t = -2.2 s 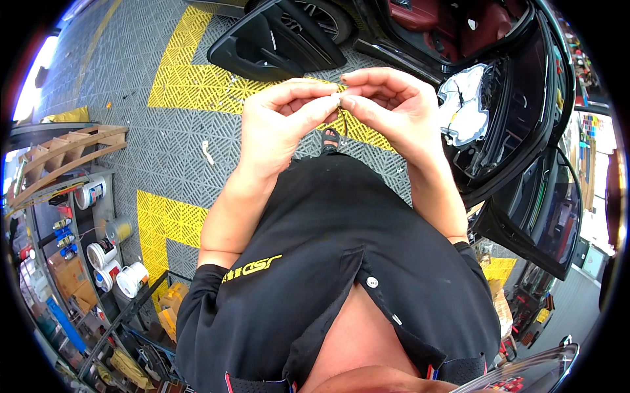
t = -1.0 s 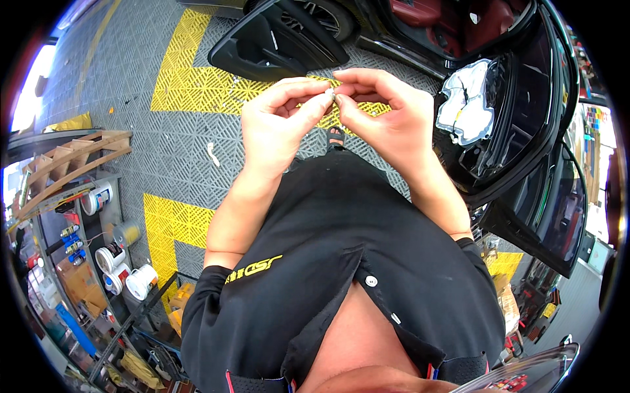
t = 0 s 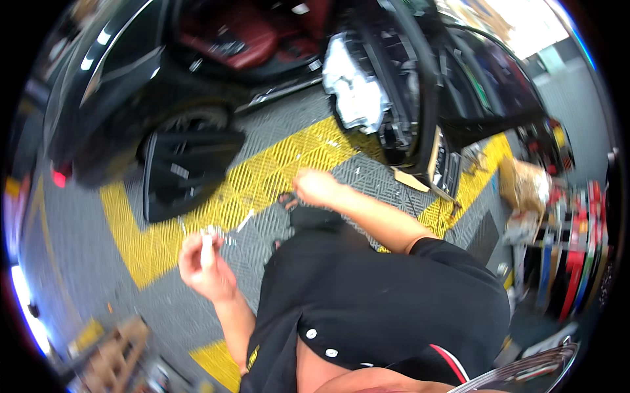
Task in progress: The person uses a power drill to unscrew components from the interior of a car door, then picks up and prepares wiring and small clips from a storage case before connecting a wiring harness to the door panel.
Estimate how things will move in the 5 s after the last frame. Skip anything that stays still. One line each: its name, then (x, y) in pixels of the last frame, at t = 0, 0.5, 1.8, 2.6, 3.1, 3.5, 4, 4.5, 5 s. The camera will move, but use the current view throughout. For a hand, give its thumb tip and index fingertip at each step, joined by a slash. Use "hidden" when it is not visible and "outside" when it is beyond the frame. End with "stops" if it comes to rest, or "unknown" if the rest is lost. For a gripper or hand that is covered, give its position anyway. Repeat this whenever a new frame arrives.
short wiring harness with white connector: (211, 236) (230, 132) (327, 27) (356, 35) stops
left hand: (207, 245)/(199, 241) (229, 131)/(225, 123) (322, 27)/(321, 25) (341, 32)/(344, 34) (345, 31)/(350, 30) (348, 39)/(354, 39) stops
right hand: (299, 191)/(302, 189) (334, 100)/(335, 84) (329, 30)/(332, 30) (358, 36)/(362, 38) stops

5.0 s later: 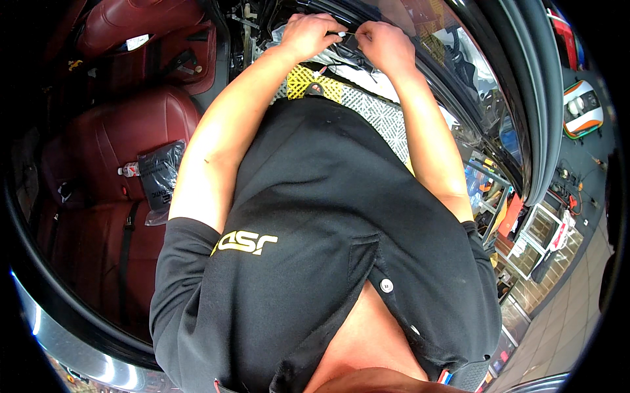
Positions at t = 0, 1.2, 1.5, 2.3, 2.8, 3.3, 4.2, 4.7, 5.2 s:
left hand: (339, 38)/(342, 29) (334, 41)/(336, 34) (336, 42)/(336, 37) (335, 42)/(337, 40) (331, 42)/(340, 37) (322, 67)/(322, 56) (361, 51)/(350, 35) stops
right hand: (361, 34)/(361, 33) (357, 38)/(359, 34) (354, 39)/(358, 34) (357, 46)/(357, 41) (353, 44)/(354, 36) (345, 35)/(343, 32) (353, 37)/(350, 32) (353, 40)/(352, 36) (353, 47)/(357, 41)

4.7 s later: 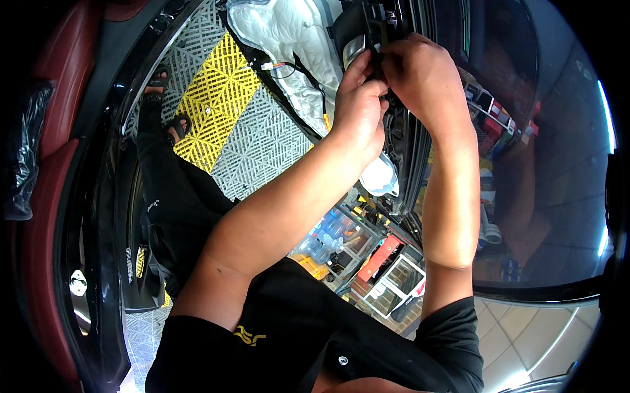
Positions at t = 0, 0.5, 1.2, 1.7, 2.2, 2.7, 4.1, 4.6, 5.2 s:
left hand: (387, 79)/(371, 49) (388, 82)/(371, 48) (373, 77)/(366, 57) (380, 81)/(373, 56) (358, 36)/(370, 20) (365, 54)/(381, 46) (355, 56)/(342, 33) (363, 44)/(343, 14) (375, 41)/(378, 16)
right hand: (387, 58)/(386, 52) (379, 67)/(384, 62) (395, 59)/(389, 49) (387, 59)/(383, 56) (399, 57)/(382, 46) (399, 51)/(402, 35) (397, 50)/(395, 36) (404, 66)/(399, 48) (401, 56)/(398, 44)

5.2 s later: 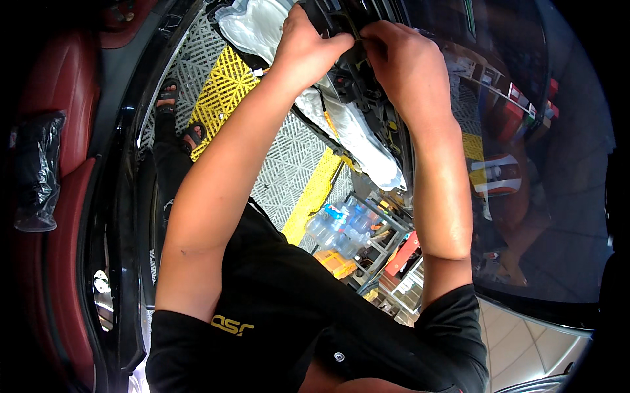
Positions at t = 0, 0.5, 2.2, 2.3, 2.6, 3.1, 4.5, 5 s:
short wiring harness with white connector: (360, 38) (356, 37) (379, 43) (379, 43) (379, 43) hidden (358, 47) (389, 43)
left hand: (345, 34)/(344, 7) (328, 35)/(302, 8) (238, 57)/(242, 52) (217, 50)/(218, 44) (153, 50)/(149, 32) unknown
right hand: (373, 44)/(368, 32) (371, 42)/(366, 33) (403, 100)/(423, 81) (396, 127)/(426, 116) (342, 158)/(351, 140) (335, 101)/(349, 100) (380, 61)/(386, 47) (406, 55)/(410, 47)

